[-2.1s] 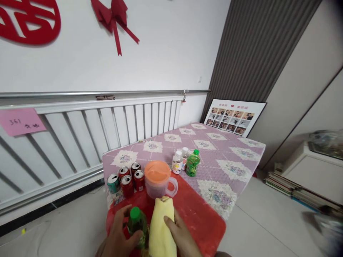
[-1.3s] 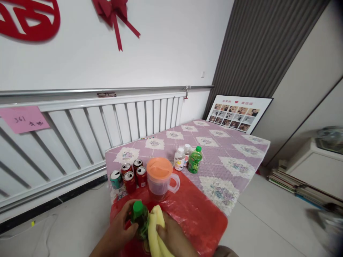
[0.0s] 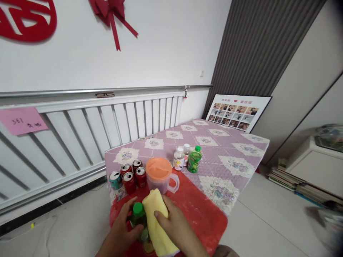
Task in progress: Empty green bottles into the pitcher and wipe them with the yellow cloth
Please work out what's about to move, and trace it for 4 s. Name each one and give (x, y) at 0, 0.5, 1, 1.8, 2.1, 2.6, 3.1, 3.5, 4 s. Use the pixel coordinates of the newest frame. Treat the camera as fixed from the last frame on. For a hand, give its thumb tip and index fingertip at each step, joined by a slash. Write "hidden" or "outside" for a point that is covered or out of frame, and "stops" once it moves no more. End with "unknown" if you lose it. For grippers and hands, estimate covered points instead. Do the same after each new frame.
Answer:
green plastic bottle: (140, 221) (140, 222) (138, 221) (136, 223) (139, 224) (136, 223) (138, 225) (137, 227) (135, 227)
yellow cloth: (158, 223) (159, 232) (156, 224) (154, 224) (156, 234) (154, 226) (161, 224) (157, 234) (154, 229)
left hand: (138, 224)/(138, 200) (136, 226)/(140, 201) (137, 223)/(136, 205) (137, 226)/(136, 207) (134, 229)/(139, 204) (137, 226)/(135, 207) (135, 227)/(134, 203) (134, 231)/(140, 207) (136, 229)/(133, 210)
right hand: (158, 212)/(156, 193) (159, 223)/(155, 211) (155, 211)/(151, 196) (154, 213)/(150, 198) (159, 228)/(152, 215) (154, 215)/(150, 199) (159, 212)/(156, 197) (158, 226)/(151, 214) (153, 213)/(149, 200)

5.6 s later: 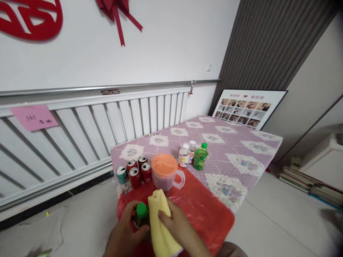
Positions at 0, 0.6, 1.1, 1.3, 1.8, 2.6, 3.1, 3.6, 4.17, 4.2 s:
yellow cloth: (162, 224) (167, 201) (149, 204) (158, 197) (167, 226) (168, 226) (163, 224) (164, 217) (168, 225) (168, 223)
left hand: (145, 224)/(140, 205) (144, 217)/(145, 201) unknown
right hand: (161, 213)/(157, 196) (166, 190)/(160, 176) (148, 197)/(142, 190) (156, 188)/(151, 182) (167, 217)/(159, 208) (168, 216)/(164, 201) (161, 213)/(156, 199) (163, 204)/(161, 189) (167, 213)/(164, 199) (167, 210)/(164, 196)

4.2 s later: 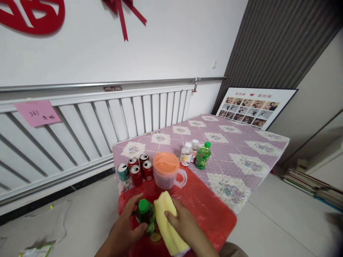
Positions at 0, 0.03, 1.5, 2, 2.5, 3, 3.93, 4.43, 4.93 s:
yellow cloth: (169, 223) (169, 222) (164, 227) (160, 216) (165, 226) (163, 220) (163, 223) (162, 221) (164, 229)
right hand: (168, 211)/(165, 197) (168, 209)/(165, 195) (164, 215)/(159, 202) (160, 207)/(158, 188) (165, 215)/(161, 203) (162, 208)/(157, 194) (163, 212)/(158, 197) (163, 211)/(161, 192) (165, 217)/(160, 200)

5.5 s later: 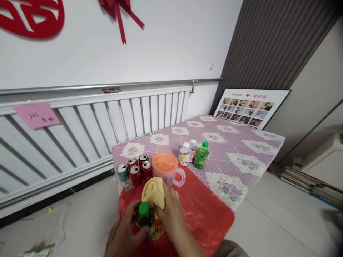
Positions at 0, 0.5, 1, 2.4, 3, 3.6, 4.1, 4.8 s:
green plastic bottle: (146, 220) (143, 218) (145, 218) hidden (146, 209) stops
yellow cloth: (154, 194) (158, 215) hidden (160, 215) (160, 212) (161, 211) (160, 213) (160, 215)
right hand: (162, 203)/(162, 183) (164, 229)/(159, 207) unknown

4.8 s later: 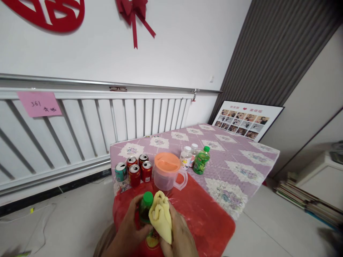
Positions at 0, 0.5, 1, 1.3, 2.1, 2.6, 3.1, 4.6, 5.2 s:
yellow cloth: (161, 216) (160, 219) (160, 220) (160, 219) (161, 219) (161, 220) (162, 220) (161, 223) (153, 231)
left hand: (148, 223)/(145, 198) (149, 218)/(144, 195) (153, 216)/(142, 194) (148, 219)/(144, 196) (150, 221)/(148, 196) (155, 221)/(145, 195) (152, 220)/(146, 197) (154, 223)/(144, 197) (149, 216)/(143, 198)
right hand: (167, 231)/(164, 202) (166, 236)/(164, 204) (166, 235)/(164, 206) (167, 235)/(165, 204) (168, 233)/(167, 204) (167, 234)/(167, 206) (168, 234)/(168, 206) (169, 238)/(168, 208) (163, 245)/(161, 214)

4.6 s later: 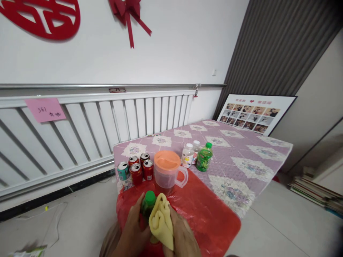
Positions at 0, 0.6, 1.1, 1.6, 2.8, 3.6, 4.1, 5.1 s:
green plastic bottle: (148, 208) (146, 205) (149, 207) (149, 204) (150, 203) (153, 200) (152, 202) (152, 206)
yellow cloth: (161, 220) (153, 228) (161, 222) (156, 228) hidden (157, 228) (163, 220) (168, 229)
left hand: (154, 220)/(145, 195) (149, 213)/(144, 195) (150, 217)/(145, 198) (153, 218)/(146, 199) (153, 216)/(145, 194) (156, 209)/(150, 191) (157, 213)/(150, 192) (153, 211)/(150, 191)
right hand: (170, 235)/(167, 205) (164, 242)/(160, 211) (172, 238)/(167, 206) (169, 247)/(160, 212) unknown

